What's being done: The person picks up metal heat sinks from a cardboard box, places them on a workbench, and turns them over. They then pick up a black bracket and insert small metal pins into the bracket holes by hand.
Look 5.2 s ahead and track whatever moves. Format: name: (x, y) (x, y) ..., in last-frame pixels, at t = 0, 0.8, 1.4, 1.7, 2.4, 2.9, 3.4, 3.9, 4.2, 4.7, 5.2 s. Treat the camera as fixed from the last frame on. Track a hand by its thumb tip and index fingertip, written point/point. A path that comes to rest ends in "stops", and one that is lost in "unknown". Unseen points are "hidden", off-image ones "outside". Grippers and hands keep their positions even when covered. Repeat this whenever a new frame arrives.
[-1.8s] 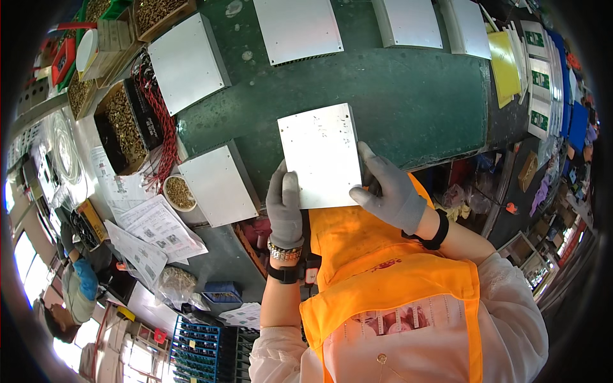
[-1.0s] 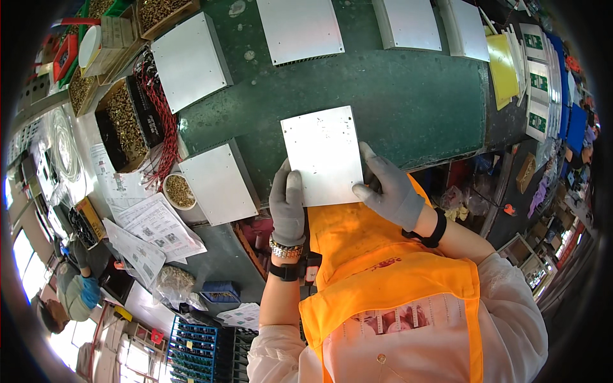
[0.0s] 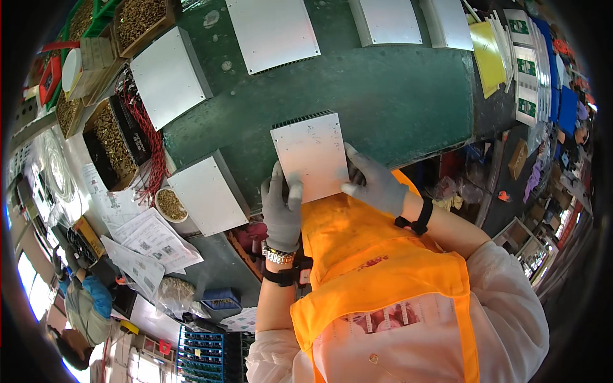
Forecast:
left hand: (297, 182)/(279, 163) (306, 186)/(276, 158) (308, 185)/(278, 158) (306, 185)/(275, 159) (312, 200)/(287, 193) (381, 232)/(366, 231) (397, 252)/(389, 248) (405, 282)/(401, 279) (390, 297)/(386, 292) (362, 312)/(359, 308) (326, 322)/(327, 315)
right hand: (345, 186)/(345, 143) (339, 176)/(342, 132) (338, 176)/(340, 131) (338, 176)/(336, 131) (356, 181)/(343, 159) (440, 160)/(437, 164) (411, 200)/(405, 193) (379, 276)/(374, 270) (349, 285)/(344, 279) (312, 294)/(306, 287) (302, 272)/(296, 264)

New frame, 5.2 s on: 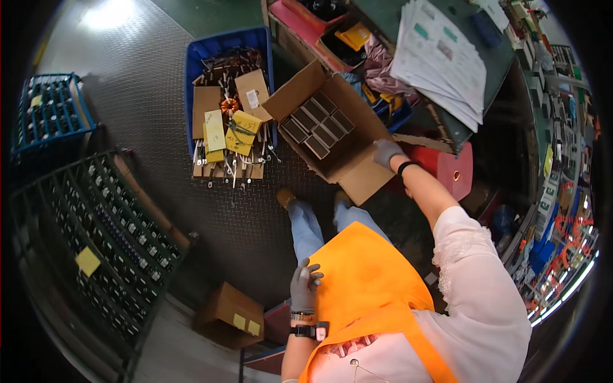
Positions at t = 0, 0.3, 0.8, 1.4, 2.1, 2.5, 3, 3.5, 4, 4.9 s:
silver finned heat sink: hidden hidden hidden hidden (313, 147) (329, 157) (349, 274) (436, 264) (492, 253) (532, 219)
silver finned heat sink: hidden hidden hidden hidden (316, 145) (333, 153) (363, 247) (453, 249) (499, 245) (536, 214)
silver finned heat sink: hidden hidden hidden hidden (317, 139) (335, 144) (367, 241) (459, 247) (505, 246) (539, 215)
left hand: (305, 270)/(309, 261) (302, 259)/(310, 254) (293, 256)/(307, 251) (292, 253)/(307, 249) (300, 254)/(316, 250) (298, 237)/(308, 232) (329, 239)/(338, 232) (443, 228)/(435, 228) (512, 229)/(493, 233) (543, 195)/(530, 208)
right hand: (372, 157)/(373, 144) (321, 161)/(332, 140) (309, 155)/(323, 134) (311, 155)/(321, 134) (312, 156)/(323, 133) (336, 179)/(352, 143) (383, 294)/(394, 242) (457, 282)/(454, 253) (498, 265)/(490, 256) (537, 231)/(529, 226)

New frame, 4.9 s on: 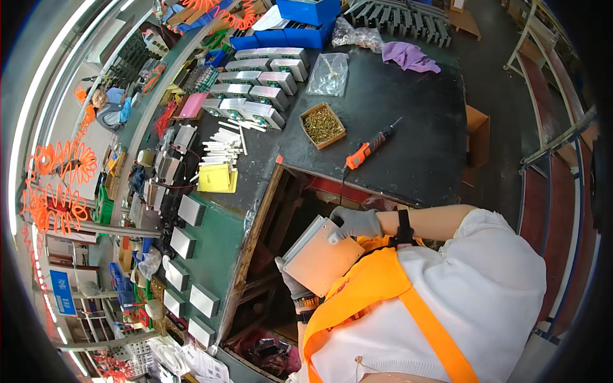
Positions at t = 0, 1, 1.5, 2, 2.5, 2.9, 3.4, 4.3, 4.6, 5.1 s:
silver finned heat sink: (323, 259) (301, 207) (279, 214) (240, 254) (225, 259) (224, 261) (216, 253) (221, 272) (227, 282) (226, 269)
silver finned heat sink: (308, 241) hidden hidden hidden hidden (219, 247) (217, 230) (206, 221) (204, 221) (222, 227)
silver finned heat sink: (303, 237) (420, 160) (404, 150) (404, 150) hidden hidden hidden hidden hidden hidden
left hand: (277, 259)/(309, 243) (266, 221)/(287, 213) (247, 234)/(271, 219) (226, 265)/(242, 253) (213, 273)/(227, 263) (216, 277)/(227, 267) (205, 270)/(219, 258) (206, 289)/(216, 281) (209, 281)/(215, 280) (223, 257)/(212, 251)
right hand: (330, 242)/(331, 225) (428, 143)/(426, 138) (285, 187)/(283, 193) (229, 234)/(243, 239) (217, 238)/(230, 242) (215, 246)/(226, 245) (207, 232)/(221, 231) (197, 206)/(204, 200) (211, 222)/(200, 211) (235, 242)/(220, 236)

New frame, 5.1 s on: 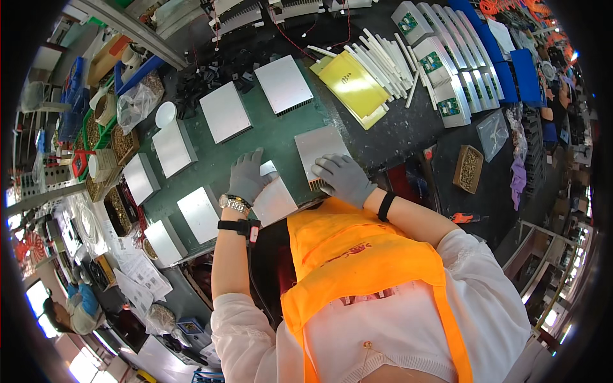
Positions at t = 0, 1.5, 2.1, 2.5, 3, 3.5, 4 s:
silver finned heat sink: (269, 195) (266, 188) (264, 187) stops
left hand: (275, 178)/(259, 154) (290, 192)/(249, 176) unknown
right hand: (323, 187)/(315, 168) (326, 150)/(333, 148) (326, 148)/(335, 144) (335, 162)/(345, 148) (340, 162)/(346, 143) (344, 171)/(346, 151) (338, 161)/(341, 135)

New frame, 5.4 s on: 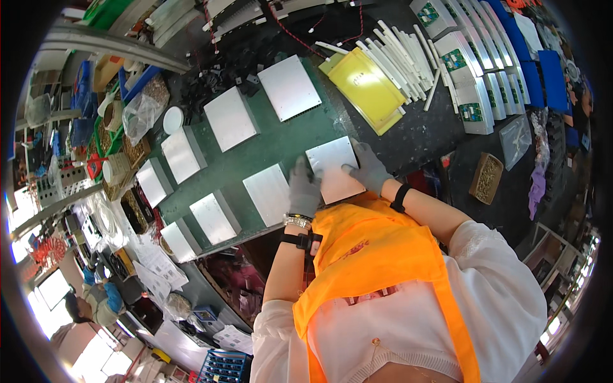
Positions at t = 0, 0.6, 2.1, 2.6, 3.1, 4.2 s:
long white strip: hidden hidden hidden (434, 86) (323, 137) (336, 158)
left hand: (320, 173)/(298, 155) (294, 106)/(268, 96) (286, 237)/(276, 227) (290, 229)/(281, 218) (336, 163)/(338, 153) (304, 164)/(310, 164)
right hand: (346, 167)/(352, 138) (342, 170)/(347, 142) (360, 143)/(359, 134) (425, 103)/(432, 96) (345, 172)/(335, 151) (357, 26)/(368, 23)

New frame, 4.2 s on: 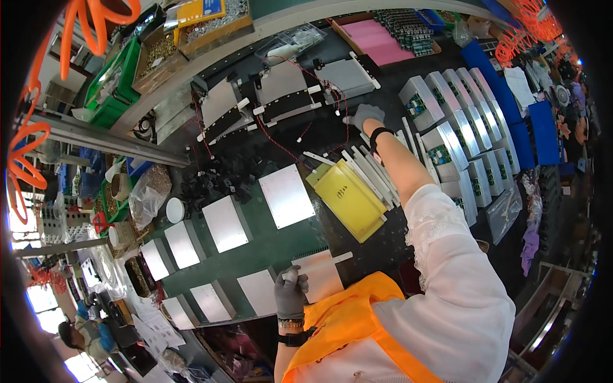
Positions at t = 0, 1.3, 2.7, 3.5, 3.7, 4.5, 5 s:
long white strip: (321, 264) (311, 269) (302, 245) (262, 273) (263, 273) (235, 276) (212, 283)
black bracket with holes: hidden hidden (310, 256) (268, 279) (265, 282) (238, 285) (215, 289)
left hand: (291, 270)/(298, 268) (278, 273)/(288, 269) (269, 265)/(284, 252) (234, 284)/(251, 272) (236, 284)/(247, 274) (235, 286)/(235, 270) (211, 287)/(214, 279)
right hand: (349, 120)/(360, 114) (343, 124)/(353, 115) (312, 259)/(312, 267) (266, 285)/(264, 291) (261, 287)/(258, 294) (246, 273)/(246, 270) (175, 215)/(176, 208)

